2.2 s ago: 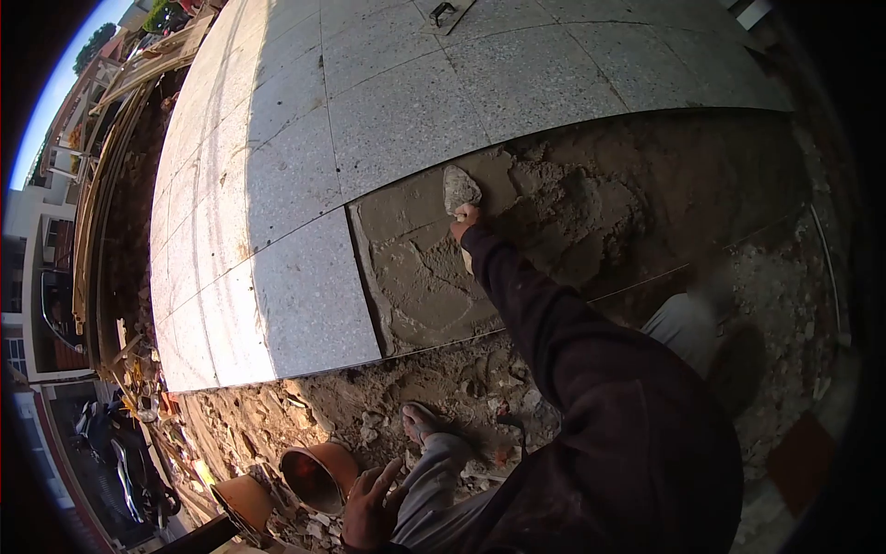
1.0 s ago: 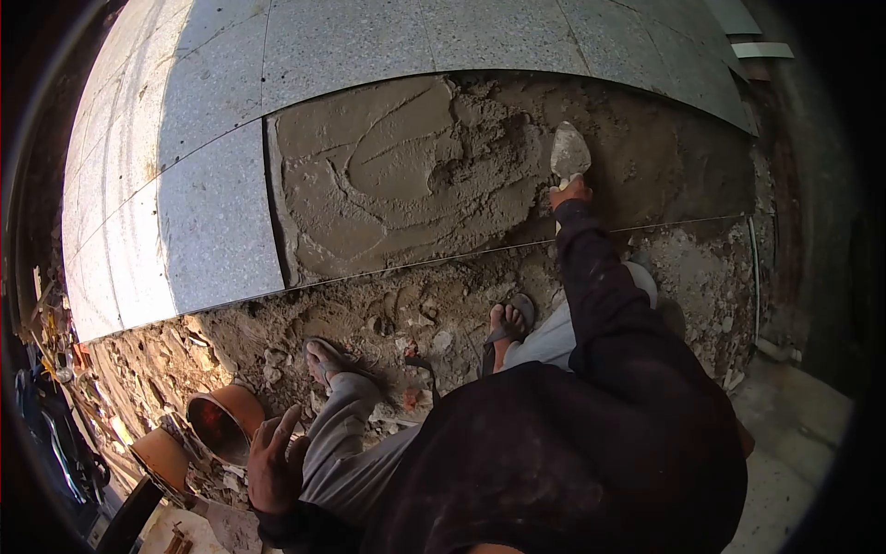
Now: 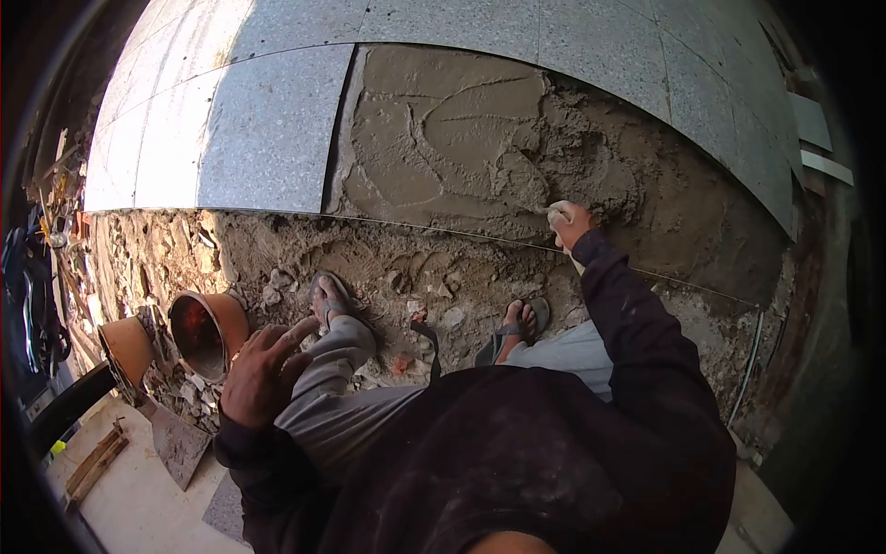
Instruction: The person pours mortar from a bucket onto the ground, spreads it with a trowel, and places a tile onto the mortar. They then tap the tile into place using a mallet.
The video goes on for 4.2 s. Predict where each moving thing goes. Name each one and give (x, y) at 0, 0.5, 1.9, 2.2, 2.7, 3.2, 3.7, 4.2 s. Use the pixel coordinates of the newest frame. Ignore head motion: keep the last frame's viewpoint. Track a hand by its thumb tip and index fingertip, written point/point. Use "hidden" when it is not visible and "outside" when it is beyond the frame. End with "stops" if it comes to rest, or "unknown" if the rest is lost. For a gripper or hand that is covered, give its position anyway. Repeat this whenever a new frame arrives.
mortar trowel with wooden handle: (533, 194) (597, 159) (513, 177) (453, 177) (520, 151) (427, 191) (497, 176) (630, 186)
left hand: (305, 363)/(309, 321) (297, 358)/(295, 317) (372, 514)/(369, 500) (246, 462)/(227, 450) (280, 340)/(266, 305) (284, 335)/(272, 293) (289, 335)/(284, 293) (294, 303)/(292, 268)
right hand: (552, 217)/(551, 213) (612, 188)/(617, 176) (542, 194)/(542, 182) (494, 190)/(492, 178) (541, 183)/(545, 173) (448, 212)/(456, 204) (504, 201)/(512, 200) (655, 214)/(657, 199)

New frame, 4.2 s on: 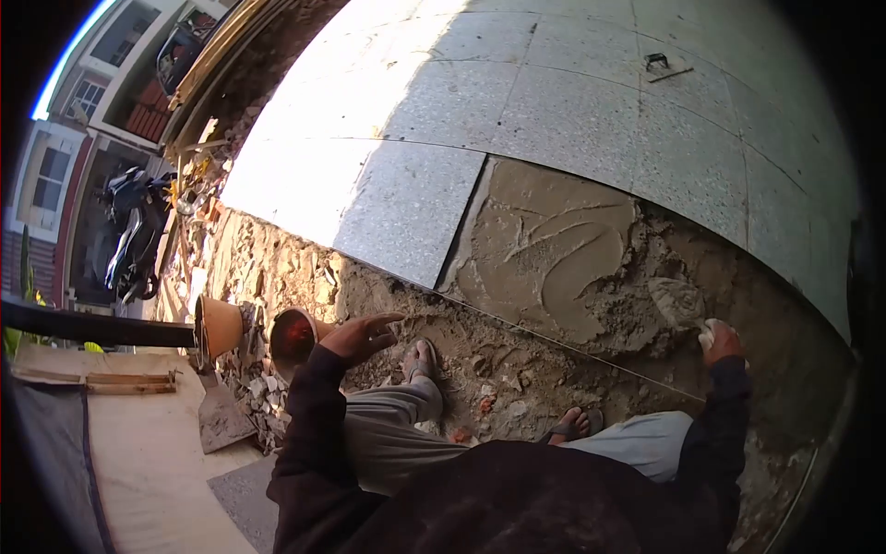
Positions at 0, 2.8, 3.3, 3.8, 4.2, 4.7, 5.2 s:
large grey speckled tile with terracotta back: hidden hidden hidden hidden hidden (769, 188) (665, 169)

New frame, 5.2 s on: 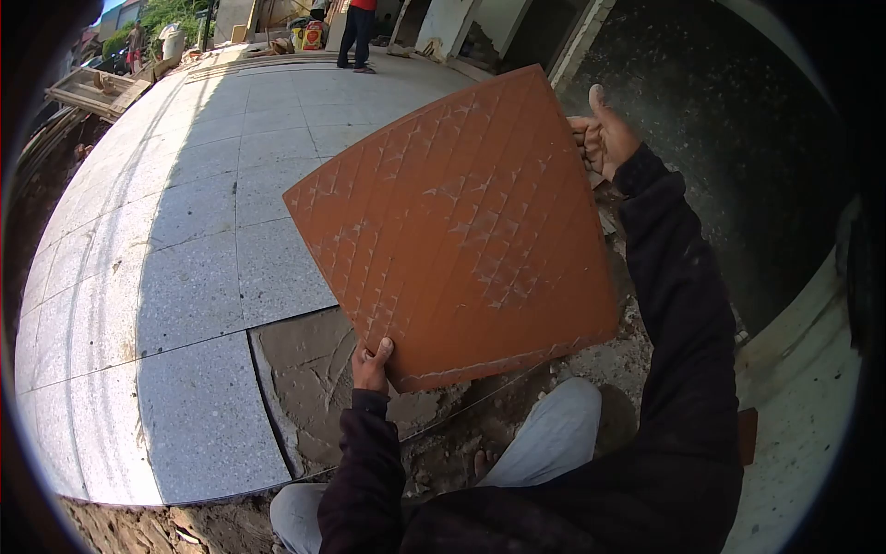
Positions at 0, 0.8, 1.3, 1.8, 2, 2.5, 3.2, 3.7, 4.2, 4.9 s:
large grey speckled tile with terracotta back: (457, 235) (448, 250) (474, 258) (469, 247) (450, 252) (378, 394) (418, 341) (350, 384) (338, 380) (336, 381)
left hand: (388, 338)/(382, 323) (369, 340)/(380, 331) (380, 342)/(397, 330) (390, 342)/(395, 332) (391, 323)/(373, 315) (359, 320)/(399, 298) (387, 322)/(392, 319) (282, 396)/(275, 398) (274, 406)/(268, 409) (273, 404)/(265, 406)
right hand: (597, 88)/(551, 124) (559, 89)/(537, 117) (579, 86)/(560, 108) (563, 133)/(562, 122) (515, 236)/(518, 204) (415, 472)/(402, 434) (495, 367)/(488, 376) (436, 375)/(437, 382) (416, 375)/(418, 378) (411, 370)/(416, 377)

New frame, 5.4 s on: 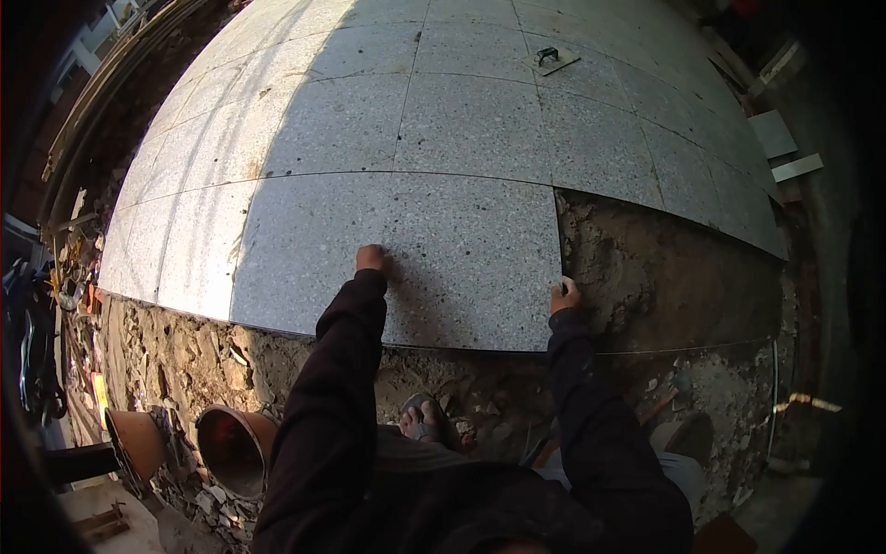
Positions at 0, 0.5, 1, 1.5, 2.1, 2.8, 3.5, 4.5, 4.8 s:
rubber mallet with wooden handle: (656, 404) (656, 404) (656, 404) (656, 404) (668, 394) (668, 249) (460, 264) (486, 254) (504, 214)
left hand: (390, 257)/(382, 255) (279, 221)/(265, 211) (342, 260)/(336, 243) (350, 273)/(339, 267) (396, 290)/(389, 267) (410, 290)/(390, 270) (412, 284)/(393, 265) (440, 226)/(426, 206) (440, 227)/(425, 207)
right hand: (553, 283)/(561, 276) (617, 226)/(626, 209) (683, 397)/(687, 389) (582, 498)/(581, 499) (648, 405)/(653, 409) (665, 307)/(671, 292) (462, 311)/(474, 283) (491, 292)/(506, 267) (509, 271)/(523, 243)

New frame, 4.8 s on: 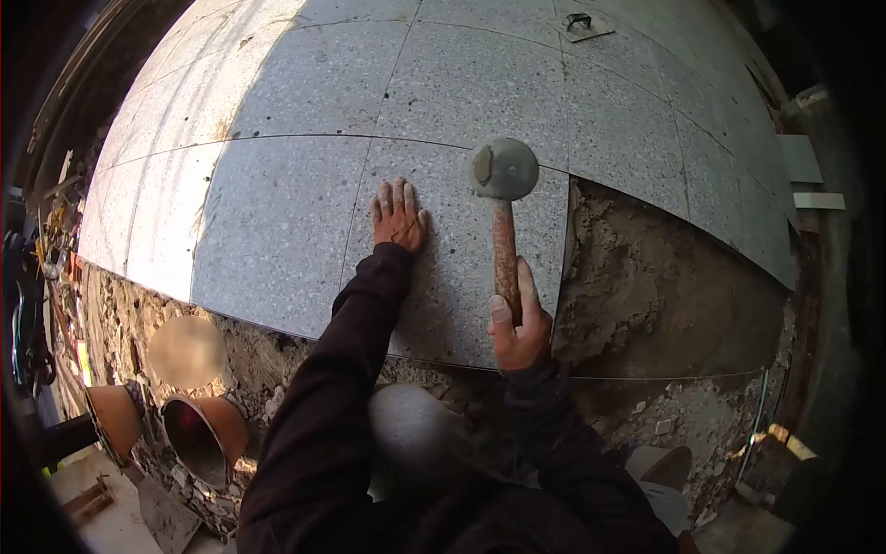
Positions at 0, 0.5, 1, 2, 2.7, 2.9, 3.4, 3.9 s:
rubber mallet with wooden handle: (504, 215) (488, 223) (494, 265) (615, 373) (602, 373) (608, 366) (604, 378) (600, 363)
left hand: (423, 212)/(407, 185) (422, 211)/(405, 185) (427, 281)/(401, 252) (436, 280)/(413, 248) (482, 248)/(468, 214) unknown
right hand: (499, 300)/(523, 262) (492, 286)/(507, 263) (494, 325)/(507, 301) (616, 421)/(622, 404) (610, 421)/(612, 405) (612, 415)/(611, 402) (611, 425)/(608, 416) (610, 414)/(611, 402)

